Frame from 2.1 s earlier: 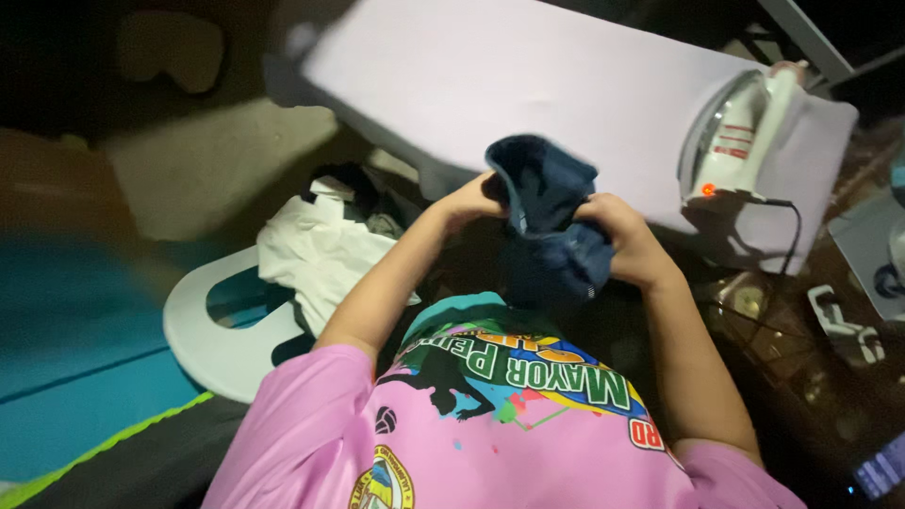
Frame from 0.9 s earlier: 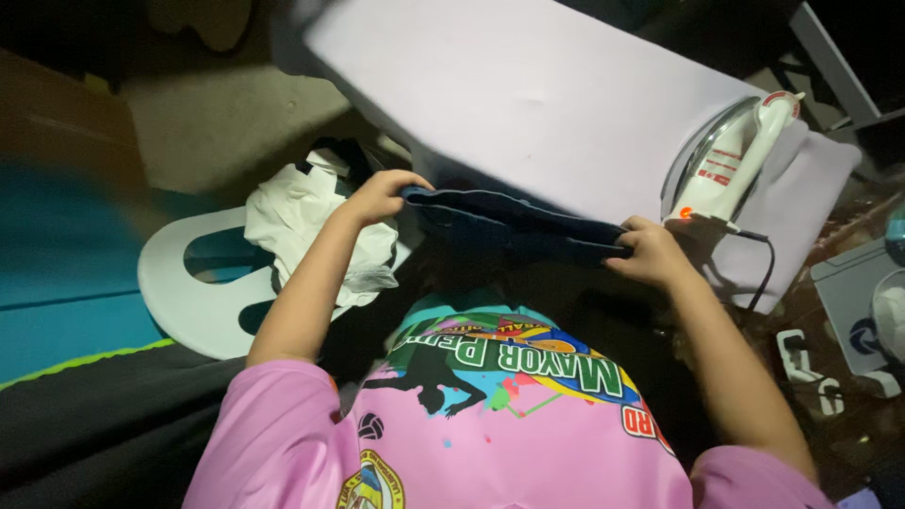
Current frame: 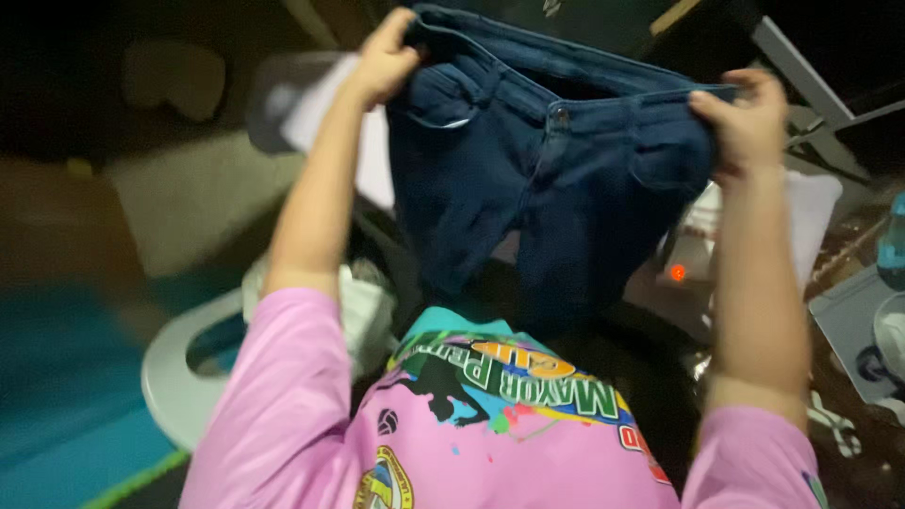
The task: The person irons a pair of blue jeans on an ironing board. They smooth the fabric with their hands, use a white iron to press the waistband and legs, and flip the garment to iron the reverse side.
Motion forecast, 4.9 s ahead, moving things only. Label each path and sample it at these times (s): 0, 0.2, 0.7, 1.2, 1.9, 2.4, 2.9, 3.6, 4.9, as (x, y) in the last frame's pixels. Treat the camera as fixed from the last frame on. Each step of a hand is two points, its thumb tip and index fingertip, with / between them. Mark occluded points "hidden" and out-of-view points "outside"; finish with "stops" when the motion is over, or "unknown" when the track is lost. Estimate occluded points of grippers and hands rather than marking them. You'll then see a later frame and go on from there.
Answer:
blue jeans: (537, 184) (541, 191) (539, 209) (536, 204) (522, 183) (524, 186) (516, 192) (515, 202) (524, 186)
left hand: (420, 55)/(421, 21) (458, 61)/(456, 37) (425, 190)/(420, 190) (402, 244)/(400, 228) (523, 264)/(514, 252) (612, 127)/(605, 87) (634, 103)/(618, 99) (615, 112)/(623, 72) (484, 95)/(474, 73)
right hand: (701, 109)/(729, 85) (657, 89)/(686, 73) (633, 212)/(670, 196) (629, 302)/(646, 297) (604, 300)/(615, 298) (618, 303)/(626, 302) (579, 312)/(599, 313) (582, 353)/(588, 352) (577, 215)/(605, 191)

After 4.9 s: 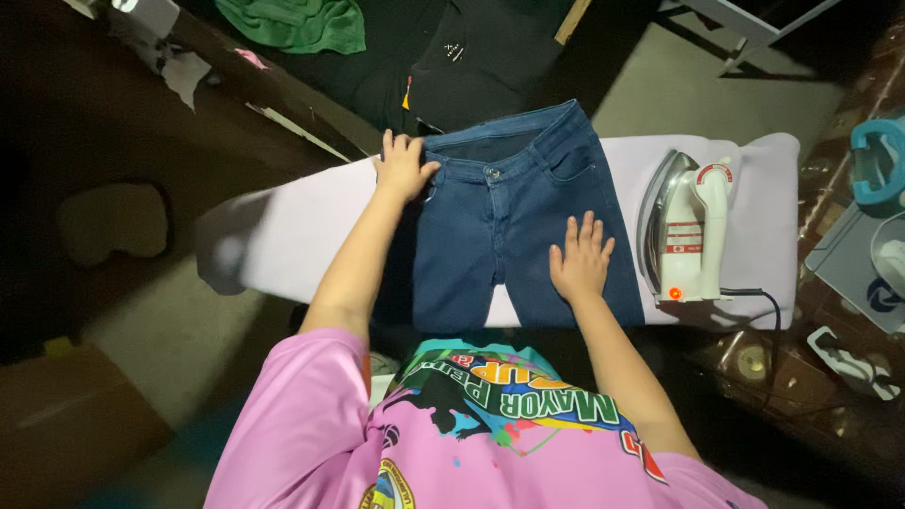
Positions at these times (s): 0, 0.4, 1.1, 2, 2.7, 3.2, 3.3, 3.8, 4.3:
blue jeans: (498, 233) (493, 229) (487, 219) (476, 218) (476, 218) (473, 216) (471, 220) (471, 206) (465, 219)
white iron: (686, 229) (686, 229) (686, 229) (675, 221) (656, 240) (544, 258) (540, 263) (553, 258) (543, 275)
left hand: (435, 165)/(420, 148) (427, 152)/(419, 137) (500, 157)/(490, 139) (526, 270)/(531, 243) (504, 236)/(505, 211) (482, 159)/(468, 146) (480, 155)/(466, 148) (478, 144)/(464, 141) (472, 154)/(462, 145)
right hand: (554, 248)/(574, 218) (551, 244)/(573, 214) (582, 228)/(609, 190) (661, 189)/(702, 152) (657, 241)/(655, 237) (544, 274)/(555, 244) (543, 279)/(557, 240) (541, 276)/(553, 238) (541, 291)/(549, 257)

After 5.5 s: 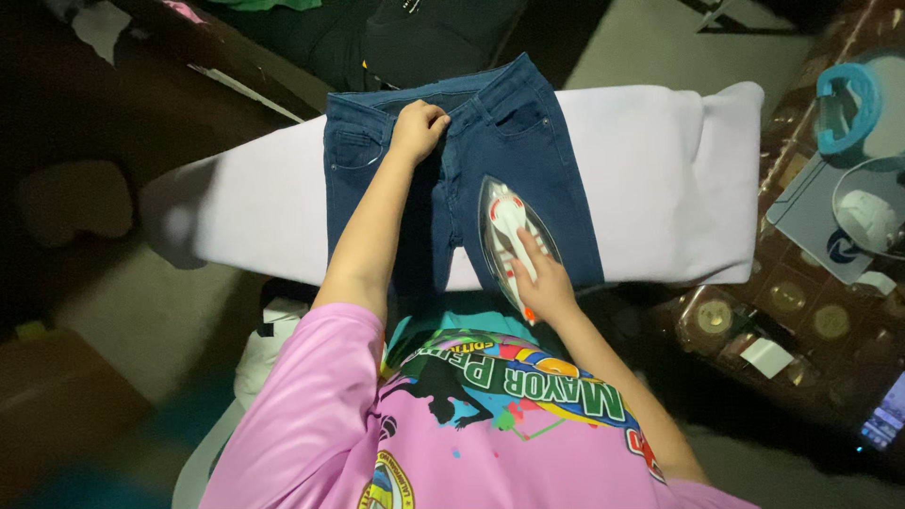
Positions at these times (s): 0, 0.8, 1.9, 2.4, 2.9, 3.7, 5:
white iron: (513, 243) (530, 248) (547, 224) (548, 215) (557, 222) (582, 232) (554, 223)
left hand: (447, 119)/(442, 118) (449, 112)/(444, 108) (489, 164)/(497, 132) (489, 164)/(498, 132) (488, 165)/(498, 133) (512, 241)/(511, 206) (511, 266)/(506, 235)
right hand: (514, 263)/(520, 227) (529, 263)/(545, 229) (547, 230)/(573, 199) (547, 221)/(577, 191) (556, 230)/(586, 202) (583, 241)/(605, 207) (557, 234)/(561, 195)

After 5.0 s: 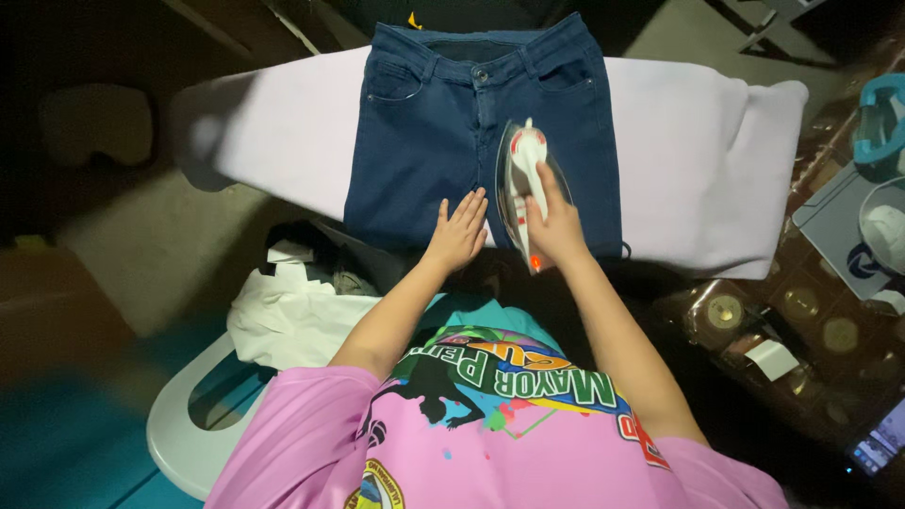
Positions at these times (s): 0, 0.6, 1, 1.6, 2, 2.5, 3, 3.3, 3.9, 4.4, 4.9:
blue jeans: (481, 148) (481, 148) (481, 142) (482, 141) (475, 141) (475, 140) (469, 142) (466, 139) (468, 139) (469, 132) (475, 132)
white iron: (530, 191) (528, 202) (537, 232) (517, 206) (515, 224) (509, 187) (500, 225) (495, 208) (520, 218) (552, 174) (562, 233)
left hand: (483, 233)/(483, 200) (481, 241)/(484, 201) (476, 211)/(478, 188) (467, 184)/(461, 176) (461, 176)/(455, 171) (464, 166)/(453, 169) (459, 160)/(450, 163) (456, 159)/(446, 162) (454, 160)/(446, 164) (455, 161)/(445, 164) (502, 167)/(508, 142)
right hand: (531, 203)/(542, 162) (532, 213)/(540, 174) (539, 246)/(546, 208) (519, 221)/(533, 183) (518, 237)/(527, 199) (507, 195)/(531, 159) (499, 231)/(511, 192) (494, 214)/(508, 177) (520, 225)/(535, 188) (553, 176)/(579, 144) (562, 239)/(591, 213)

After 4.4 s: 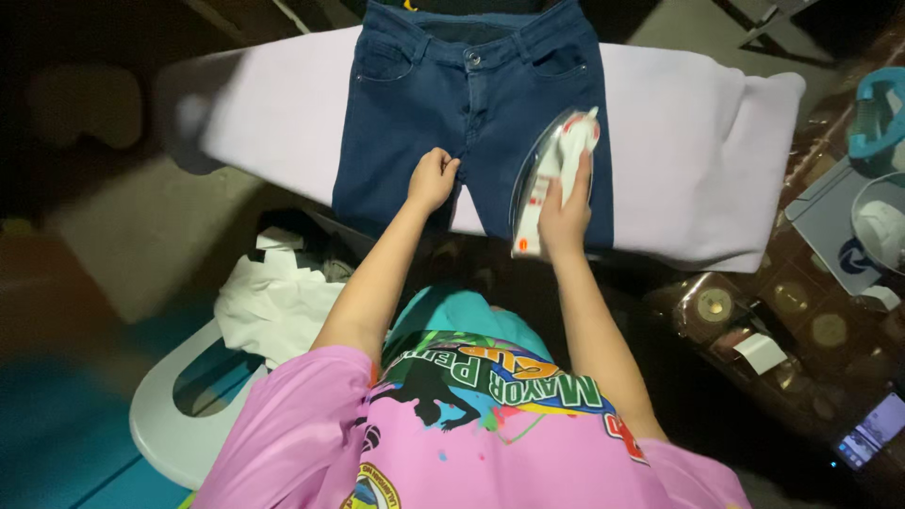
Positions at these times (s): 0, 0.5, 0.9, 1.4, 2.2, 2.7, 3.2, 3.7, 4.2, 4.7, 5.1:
white iron: (556, 181) (563, 242) (581, 194) (610, 163) (596, 228) (562, 244) (520, 147) (522, 189) (534, 196) (559, 217) (604, 121)
left hand: (456, 161)/(445, 165) (504, 170)/(511, 144) (513, 180)/(521, 145) (513, 178)/(523, 145) (515, 182)/(522, 148) (514, 96)/(509, 50) (476, 56)/(462, 58) (476, 55)/(463, 58) (478, 51)/(466, 54) (496, 124)/(501, 88) (503, 148)/(510, 113)
right hand: (556, 183)/(584, 152) (563, 247)/(593, 222) (586, 196)/(625, 174) (620, 160)/(661, 136) (598, 234)/(632, 211) (560, 257)/(582, 226) (522, 159)/(537, 119) (523, 200)/(538, 163) (533, 207)/(552, 175) (559, 230)/(588, 202) (610, 115)/(652, 85)

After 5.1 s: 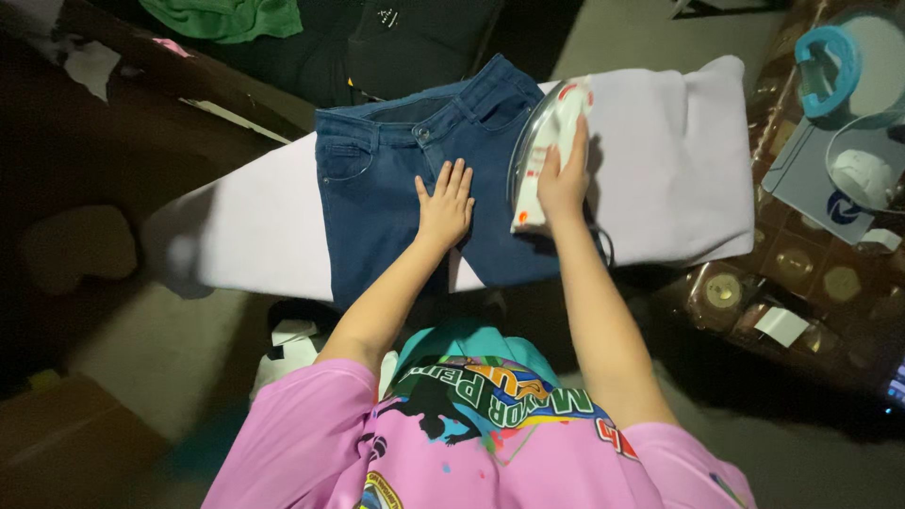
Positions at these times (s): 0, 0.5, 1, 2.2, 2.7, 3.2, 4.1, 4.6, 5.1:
blue jeans: (441, 195) (441, 195) (441, 195) (441, 195) (441, 195) (532, 177) (540, 183) stops
white iron: (550, 156) (570, 204) (583, 288) (594, 195) (597, 198) (524, 250) (495, 203) (491, 256) (486, 243)
left hand: (471, 201)/(467, 168) (476, 202)/(470, 168) (495, 242)/(485, 207) (510, 301)/(505, 259) (476, 278)/(467, 254) (419, 236)/(409, 244) (424, 239)/(414, 246) (462, 155)/(465, 122) (470, 117)/(466, 113)
right hand: (554, 148)/(582, 112) (574, 200)/(603, 166) (589, 309)/(604, 273) (595, 191)/(614, 150) (596, 190)/(592, 196) (527, 254)/(528, 259) (497, 184)/(490, 195) (495, 247)/(488, 256) (492, 230)/(482, 239)

